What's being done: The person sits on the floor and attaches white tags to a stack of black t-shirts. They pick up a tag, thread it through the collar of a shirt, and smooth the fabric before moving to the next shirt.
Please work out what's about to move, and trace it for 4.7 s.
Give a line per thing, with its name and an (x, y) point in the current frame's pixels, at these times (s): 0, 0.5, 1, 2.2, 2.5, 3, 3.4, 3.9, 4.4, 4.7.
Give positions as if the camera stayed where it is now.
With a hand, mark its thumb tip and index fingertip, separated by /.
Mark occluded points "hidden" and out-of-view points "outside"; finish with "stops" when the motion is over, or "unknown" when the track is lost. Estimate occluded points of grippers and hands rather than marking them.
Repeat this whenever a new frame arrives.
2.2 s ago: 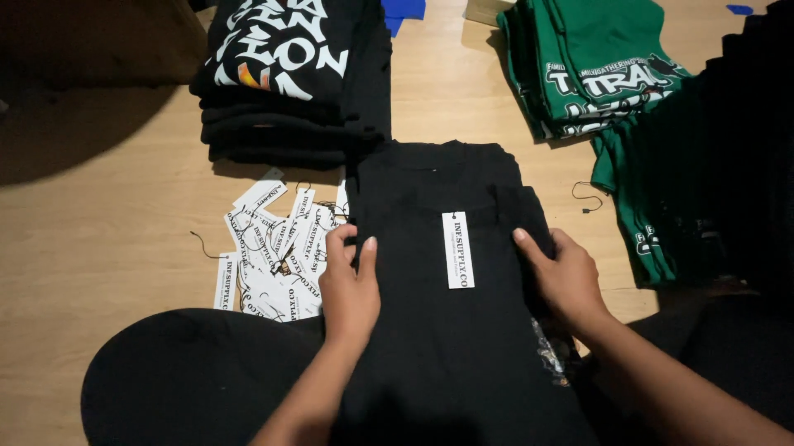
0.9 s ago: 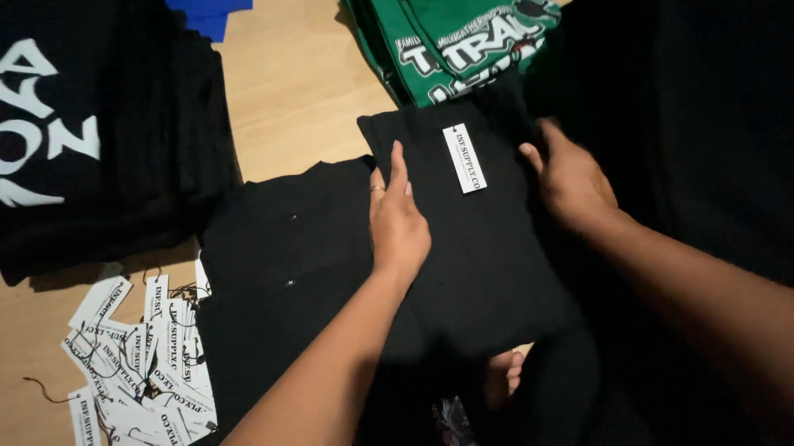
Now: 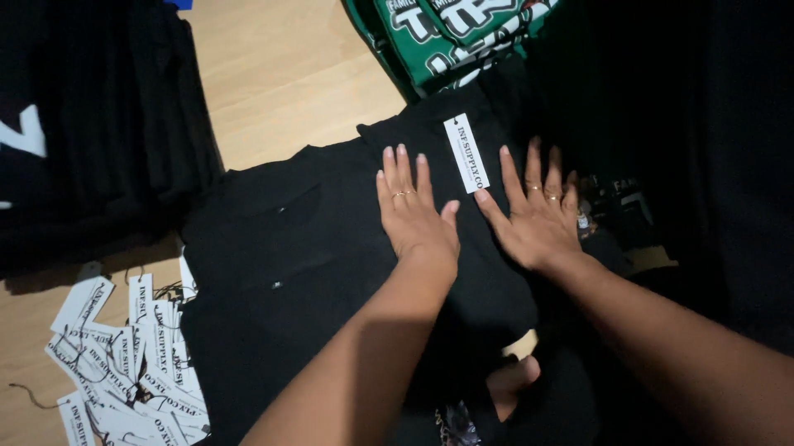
folded black t-shirt with colorful chest print: (292, 341) (292, 341) (368, 363) (355, 364) (321, 324) (335, 304) (342, 304) (335, 292) (337, 291) (323, 331)
left hand: (455, 197)/(420, 160) (230, 287)/(200, 278) (261, 307)/(239, 327) (225, 309)/(194, 309) (180, 261)/(148, 262) (256, 286)/(238, 315) (270, 298)/(251, 327) (257, 291)/(248, 316) (254, 288)/(249, 311) (230, 319)/(229, 340)
right hand: (480, 189)/(507, 149) (431, 256)/(440, 252) (414, 270)/(470, 255) (363, 257)/(394, 210) (338, 213)/(363, 159) (369, 260)/(406, 204) (380, 287)/(434, 240) (376, 280)/(447, 265) (364, 286)/(455, 258) (345, 326)/(428, 283)

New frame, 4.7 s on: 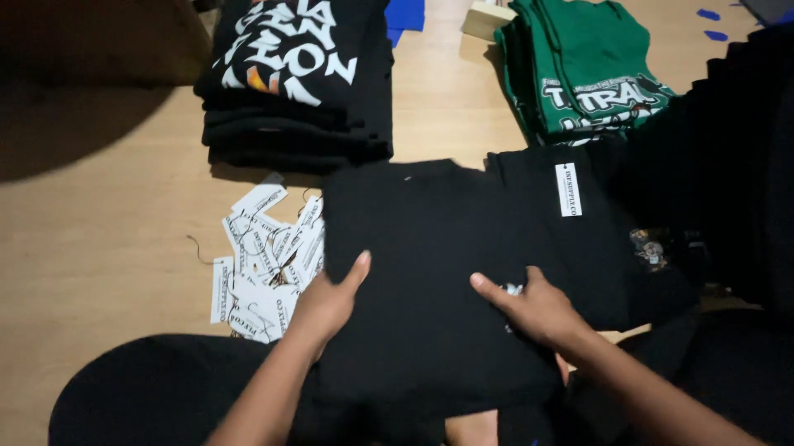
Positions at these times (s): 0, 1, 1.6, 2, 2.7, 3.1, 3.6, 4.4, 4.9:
folded black t-shirt with colorful chest print: (428, 287) (420, 270) stops
left hand: (380, 243)/(347, 271) (412, 264)/(396, 222) (371, 271)/(355, 236) (313, 255)/(311, 232) (287, 255)/(278, 251) (277, 256)/(275, 248) (322, 223)/(325, 214) (313, 227)/(312, 227) (289, 214)/(291, 211)
right hand: (463, 281)/(521, 281) (422, 268)/(425, 222) (425, 275)/(419, 233) (395, 306)/(386, 266) (397, 304)/(387, 269) (398, 304)/(388, 270) (402, 306)/(387, 271) (405, 312)/(392, 276) (406, 313)/(392, 277)

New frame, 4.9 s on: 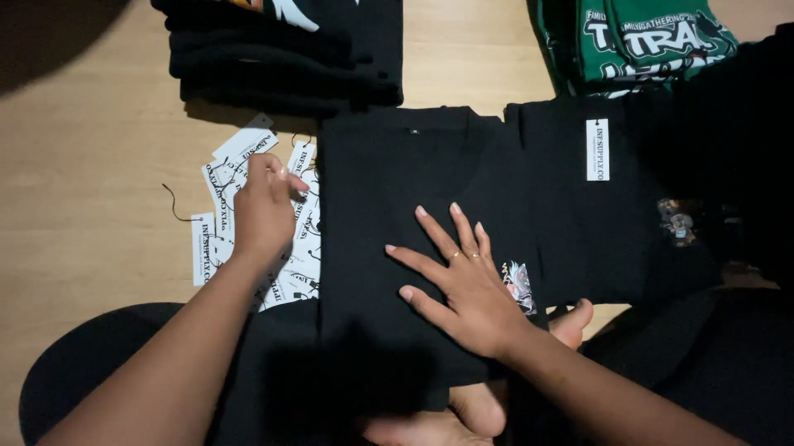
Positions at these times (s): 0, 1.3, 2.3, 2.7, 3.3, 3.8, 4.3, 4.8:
folded black t-shirt with colorful chest print: (424, 248) (424, 248) (424, 248) (420, 251) (421, 246) (423, 249) (425, 314) (430, 305)
stack of folded black t-shirts: hidden hidden hidden hidden hidden hidden (417, 175) (430, 163)
white hang tag with black string: (301, 217) (291, 198) (295, 259) hidden hidden hidden hidden (315, 200)
left hand: (277, 178)/(280, 175) (250, 189)/(242, 188) (397, 193)/(392, 195) (315, 213)/(317, 220) (316, 206)/(324, 209) (306, 200)/(312, 204) (316, 270)/(318, 277) (394, 195)/(385, 205)
right hand: (409, 296)/(393, 254) (409, 295)/(395, 252) (480, 246)/(488, 198) (482, 233)/(526, 236) (491, 221)/(535, 231) (490, 215)/(537, 224) (495, 294)/(556, 287) (410, 244)/(418, 202)

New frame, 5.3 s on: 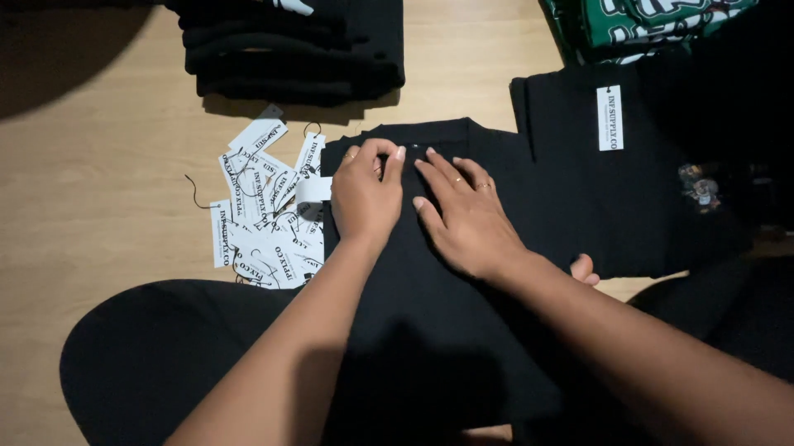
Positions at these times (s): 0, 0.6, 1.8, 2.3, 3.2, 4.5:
white hang tag with black string: (314, 192) (310, 193) (321, 216) (315, 212) (317, 220) (325, 221)
left hand: (398, 155)/(395, 163) (378, 159)/(376, 169) (395, 176)/(396, 193) (432, 190)/(439, 184) (423, 158)/(418, 159) (411, 159)/(409, 160)
right hand: (421, 200)/(422, 167) (416, 204)/(417, 166) (438, 203)/(432, 207) (439, 202)/(436, 211) (439, 171)/(435, 158) (425, 162)/(429, 157)

